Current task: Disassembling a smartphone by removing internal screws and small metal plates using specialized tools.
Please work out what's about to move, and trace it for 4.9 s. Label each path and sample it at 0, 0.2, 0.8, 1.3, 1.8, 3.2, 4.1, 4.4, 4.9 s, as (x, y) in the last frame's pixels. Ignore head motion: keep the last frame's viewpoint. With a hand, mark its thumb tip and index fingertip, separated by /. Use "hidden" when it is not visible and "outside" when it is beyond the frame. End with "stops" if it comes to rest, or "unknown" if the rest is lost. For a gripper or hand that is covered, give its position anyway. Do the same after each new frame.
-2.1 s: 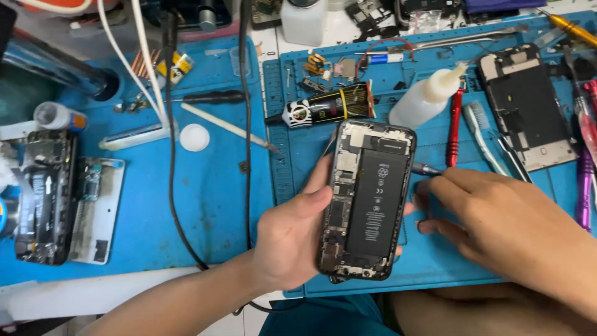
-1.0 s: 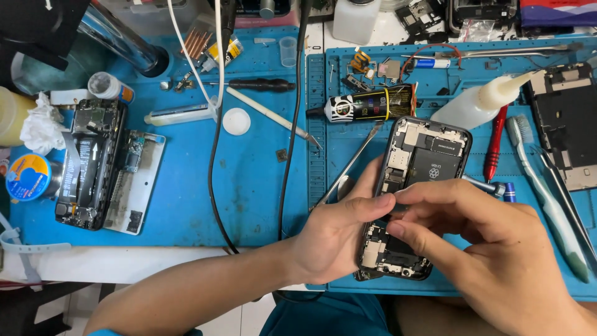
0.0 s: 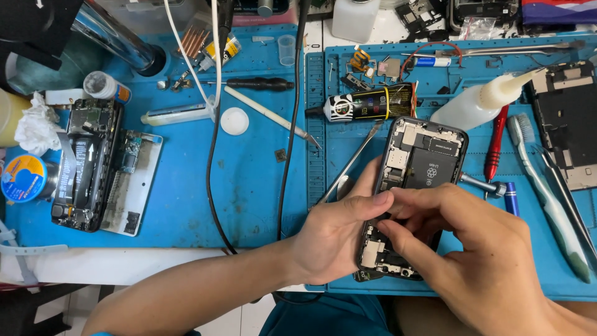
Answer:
thin flat metal pry tool: (387, 214) (386, 215) (388, 215) (387, 215) (389, 211) (388, 216) (411, 212) (393, 212) (391, 212)
right hand: (385, 231)/(390, 200) (383, 234)/(389, 206) (384, 235)/(387, 207) (384, 237)/(390, 206) (386, 231)/(395, 198) (387, 239)/(391, 206) (417, 233)/(413, 202) (393, 238)/(402, 209) (392, 229)/(401, 202)

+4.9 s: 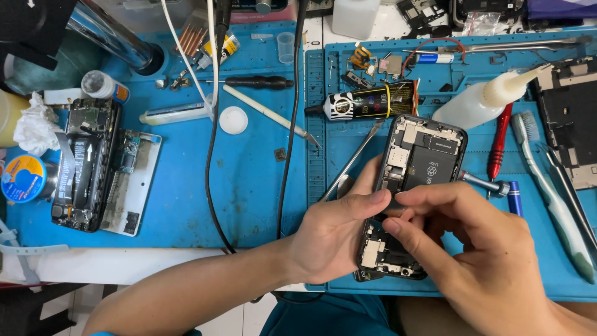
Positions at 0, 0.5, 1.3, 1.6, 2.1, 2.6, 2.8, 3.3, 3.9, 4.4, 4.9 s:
thin flat metal pry tool: (392, 212) (386, 218) (387, 219) (395, 213) (385, 217) (390, 213) (385, 218) (390, 215) (387, 218) (390, 221) (381, 221)
right hand: (392, 229)/(402, 202) (384, 233)/(394, 219) (386, 231)/(395, 217) (393, 231)/(408, 214) (383, 230)/(394, 219) (390, 228)/(403, 212) (385, 232)/(394, 219) (391, 230)/(403, 218) (385, 232)/(397, 220) (389, 237)/(402, 223) (383, 235)/(391, 223)

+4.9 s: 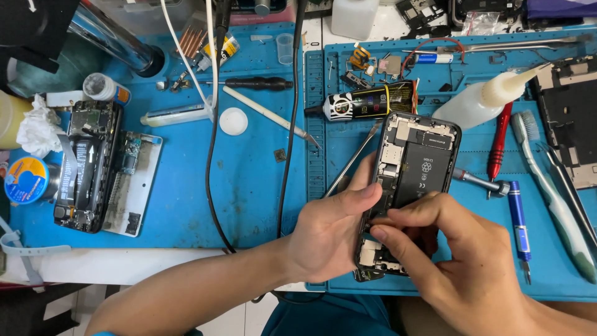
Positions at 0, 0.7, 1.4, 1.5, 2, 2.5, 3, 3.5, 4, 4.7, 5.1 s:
right hand: (383, 235)/(391, 224) (385, 233)/(396, 221) (382, 234)/(394, 224) (380, 235)/(390, 226) (383, 234)/(396, 224) (385, 235)/(398, 222) (387, 241)/(396, 230) (380, 237)/(386, 230) (385, 234)/(395, 222) (384, 237)/(396, 229) (385, 245)/(390, 237)

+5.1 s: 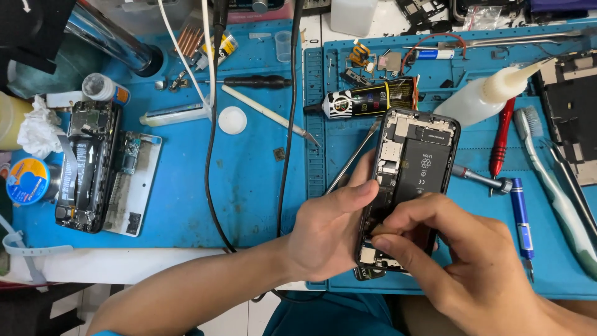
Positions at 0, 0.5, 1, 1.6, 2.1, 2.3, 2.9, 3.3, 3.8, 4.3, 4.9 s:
thin flat metal pry tool: (382, 231) (379, 228) (380, 226) (379, 228) (381, 227) (381, 226) (380, 226) (379, 228) (385, 222) (380, 225) (404, 218)
left hand: (374, 181)/(415, 144) (373, 181)/(414, 140) (373, 182)/(416, 143) (375, 181)/(413, 142) (372, 178)/(413, 147) (370, 177)/(414, 148) (369, 175)/(410, 145) (370, 179)/(415, 145) (370, 174)/(413, 141) (370, 176)/(414, 143) (379, 216)/(415, 148)
right hand: (385, 243)/(389, 235) (379, 239)/(386, 233) (380, 236)/(387, 230) (379, 238)/(388, 233) (381, 240)/(394, 229) (381, 237)/(394, 227) (379, 240)/(393, 229) (375, 242)/(389, 234) (380, 235)/(392, 225) (377, 240)/(387, 227) (397, 236)/(416, 219)

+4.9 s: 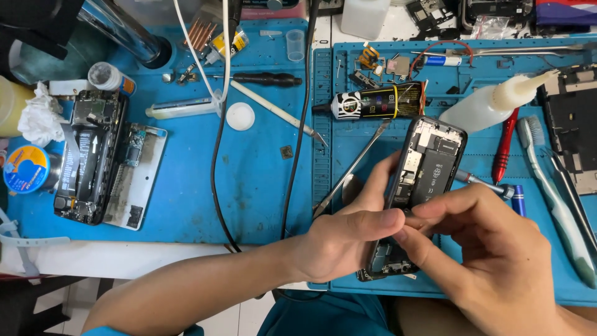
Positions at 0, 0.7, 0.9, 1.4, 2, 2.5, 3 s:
opened black smartphone with exposed battery: (416, 196) (413, 199) (414, 199) (424, 202) (436, 205) (443, 206) (447, 217)
thin flat metal pry tool: (410, 219) (404, 226) (402, 231) (473, 219) (493, 222) (471, 194) (471, 195)
left hand: (393, 214)/(423, 151) (398, 210)/(423, 150) (396, 210)/(424, 150) (393, 195)/(437, 165) (423, 212)/(439, 160) (422, 242)/(444, 168) (426, 258)/(457, 179)
right hand: (403, 237)/(423, 220) (397, 243)/(414, 228) (396, 248)/(412, 235) (468, 234)/(503, 211) (513, 242)/(527, 238) (486, 208)/(500, 178) (482, 199)/(493, 187)

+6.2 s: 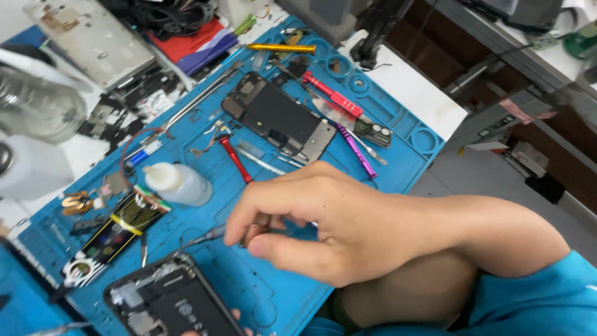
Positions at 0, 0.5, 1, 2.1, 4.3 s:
opened black smartphone with exposed battery: hidden (205, 319) (189, 289) (158, 279) (140, 283)
thin flat metal pry tool: hidden (285, 175) (298, 174) (180, 323) (288, 151)
curved metal tweezers: (291, 161) (291, 161) (291, 161) (291, 161) (294, 227)
right hand: (248, 242)/(229, 245) (299, 174)/(292, 170) (303, 171)/(301, 159) (215, 315)/(196, 294) (307, 212)/(283, 209)

